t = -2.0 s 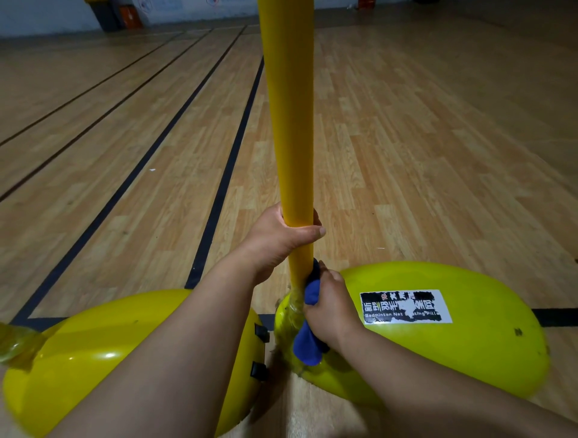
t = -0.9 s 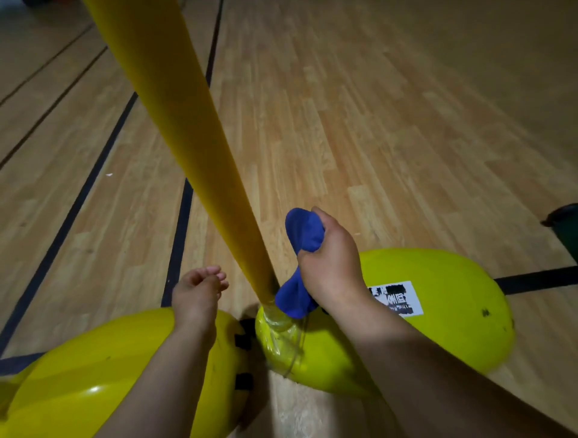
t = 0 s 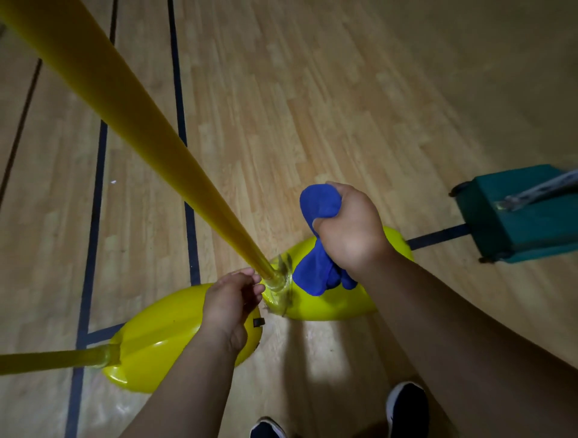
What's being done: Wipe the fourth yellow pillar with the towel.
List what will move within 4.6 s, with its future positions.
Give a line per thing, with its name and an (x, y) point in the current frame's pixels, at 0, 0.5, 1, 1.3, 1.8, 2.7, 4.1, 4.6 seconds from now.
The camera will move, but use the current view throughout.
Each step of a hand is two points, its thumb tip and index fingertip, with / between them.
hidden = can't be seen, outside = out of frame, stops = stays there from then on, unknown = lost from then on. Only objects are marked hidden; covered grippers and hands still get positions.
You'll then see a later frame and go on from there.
blue towel: (319, 242) (207, 216) hidden hidden hidden hidden hidden hidden
left hand: (248, 280)/(253, 273) (105, 224)/(126, 213) unknown
right hand: (330, 225)/(317, 209) (214, 96)/(202, 32) unknown

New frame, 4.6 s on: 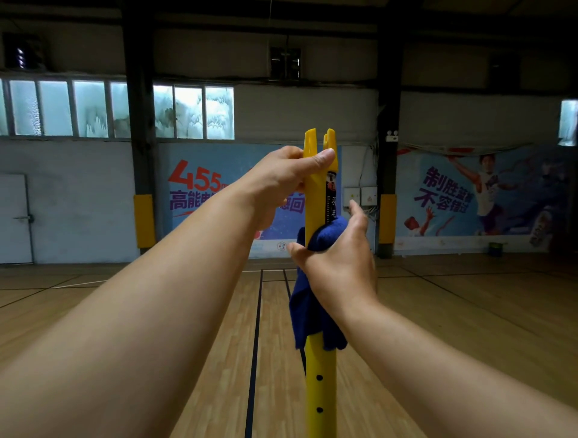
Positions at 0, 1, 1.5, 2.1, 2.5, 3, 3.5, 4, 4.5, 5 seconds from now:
blue towel: (312, 287) (308, 316) (315, 293) (309, 346) (307, 329) (317, 355) (314, 346) (313, 403) (315, 385) (314, 435)
left hand: (332, 150)/(323, 167) (330, 166)/(328, 179) (331, 173)/(329, 186) (334, 192)/(328, 194) (333, 199)/(327, 202) (331, 201)/(327, 201) (332, 202)/(329, 202) (344, 247)/(322, 222) (346, 272)/(328, 252) (344, 274)/(330, 258)
right hand: (286, 241)/(353, 196) (293, 274)/(356, 229) (294, 244)/(355, 197) (293, 297)/(351, 258) (299, 278)/(355, 234) (302, 324)/(355, 277) (305, 302)/(353, 255) (302, 345)/(353, 310) (313, 328)/(357, 288) (307, 361)/(352, 325)

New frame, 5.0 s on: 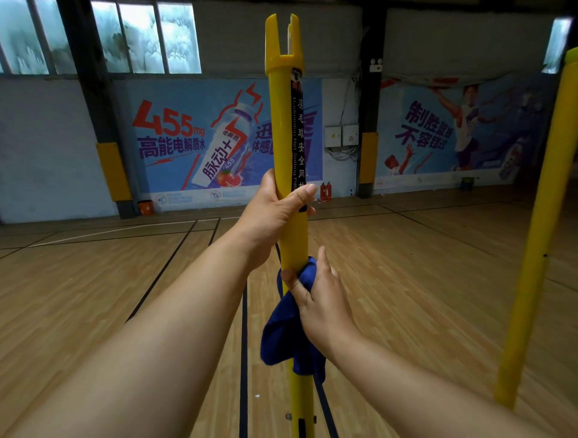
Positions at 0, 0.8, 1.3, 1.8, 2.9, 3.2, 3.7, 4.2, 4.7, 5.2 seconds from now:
blue towel: (291, 323) (293, 328) (289, 285) (294, 352) (296, 370) (295, 333) (296, 374) (297, 349) (302, 383) (301, 353)
left hand: (314, 182)/(301, 170) (315, 189)/(302, 175) (310, 192)/(300, 180) (310, 189)/(294, 171) (303, 249)/(299, 242) (301, 249)/(299, 244) (298, 246)/(296, 241) stops
right hand: (282, 266)/(324, 236) (281, 279)/(325, 242) (284, 236)/(327, 202) (283, 303)/(327, 269) (285, 321)/(317, 288) (289, 278)/(316, 253) (285, 328)/(305, 297) (290, 301)/(308, 271) (290, 326)/(307, 300) (295, 306)/(307, 276)

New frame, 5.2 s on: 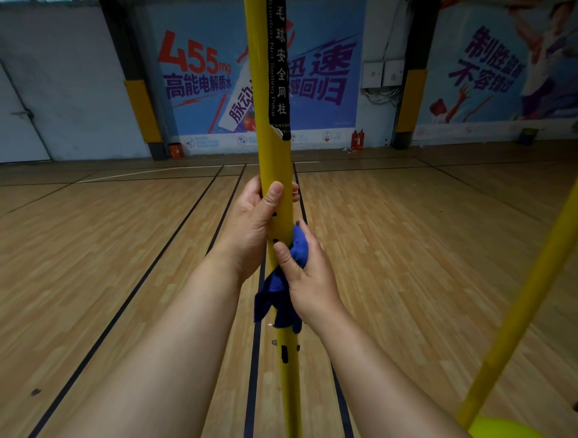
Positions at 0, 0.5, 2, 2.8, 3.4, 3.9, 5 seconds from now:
blue towel: (280, 285) (285, 333) (296, 337) (296, 336) (300, 384) (301, 372) (300, 370)
left hand: (282, 181)/(284, 176) (299, 214)/(289, 205) (300, 261)/(290, 258) (304, 262)/(290, 255) (304, 277)/(292, 268) (304, 303)/(290, 287) (302, 317)/(293, 312)
right hand: (274, 241)/(297, 215) (275, 307)/(304, 277) (299, 295)/(302, 282) (296, 297)/(303, 279) (296, 351)/(304, 328) (301, 342)/(308, 323) (294, 365)/(306, 344)

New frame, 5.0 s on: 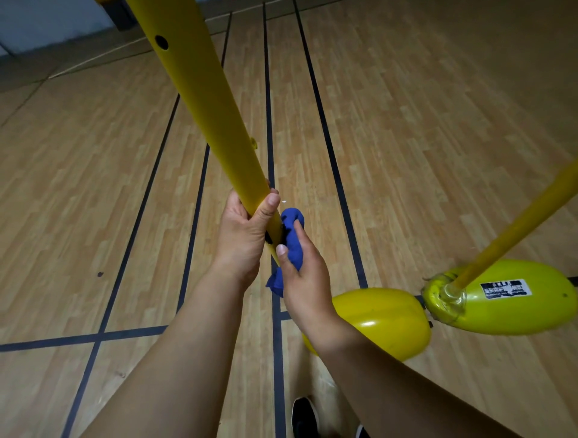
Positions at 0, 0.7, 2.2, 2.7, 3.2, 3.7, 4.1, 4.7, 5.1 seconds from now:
blue towel: (288, 251) (286, 262) (290, 295) (294, 268) (299, 289) (302, 302) (283, 285) (293, 290) (289, 280)
left hand: (277, 191)/(267, 187) (275, 192)/(266, 186) (280, 239)/(284, 229) (279, 239)/(283, 225) (278, 244)/(285, 224) (280, 247)/(286, 223) (279, 238)/(286, 223) (288, 250)/(286, 220) (297, 240)/(286, 222)
right hand: (278, 247)/(295, 222) (280, 245)/(297, 219) (285, 281)/(305, 257) (288, 261)/(302, 235) (297, 255)/(301, 237) (302, 271)/(295, 275) (286, 264)/(296, 237) (291, 273)/(307, 249) (283, 267)/(305, 242)

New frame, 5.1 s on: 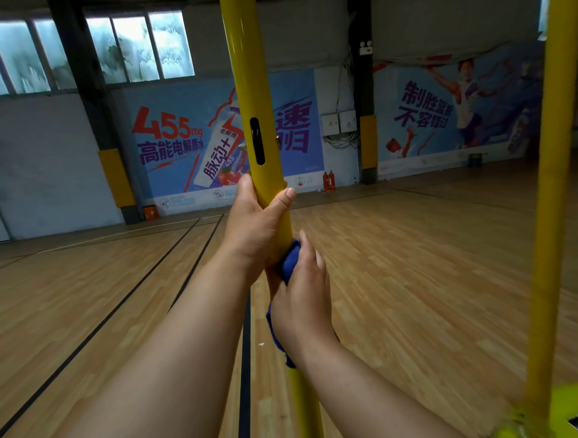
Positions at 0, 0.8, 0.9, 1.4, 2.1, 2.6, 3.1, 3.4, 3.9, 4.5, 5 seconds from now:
blue towel: (280, 298) (289, 355) (287, 344) (276, 340) (291, 360) (288, 370) (286, 344) (288, 368) (291, 377) (294, 379) (299, 411)
left hand: (293, 185)/(278, 174) (299, 219)/(278, 191) (299, 218)/(275, 188) (298, 218)/(267, 184) (296, 222)/(266, 187) (293, 240)/(262, 208) (296, 249)/(275, 220) (292, 247)/(276, 222) (289, 246)/(273, 221) (281, 276)/(290, 269) (279, 284)/(294, 284)
right hand: (271, 268)/(301, 223) (259, 323)/(309, 277) (261, 311)/(307, 263) (253, 311)/(307, 255) (293, 335)/(317, 280) (273, 337)/(295, 308) (259, 313)/(292, 281) (269, 342)/(285, 314) (270, 347)/(288, 324) (271, 358)/(286, 328) (277, 387)/(292, 356)

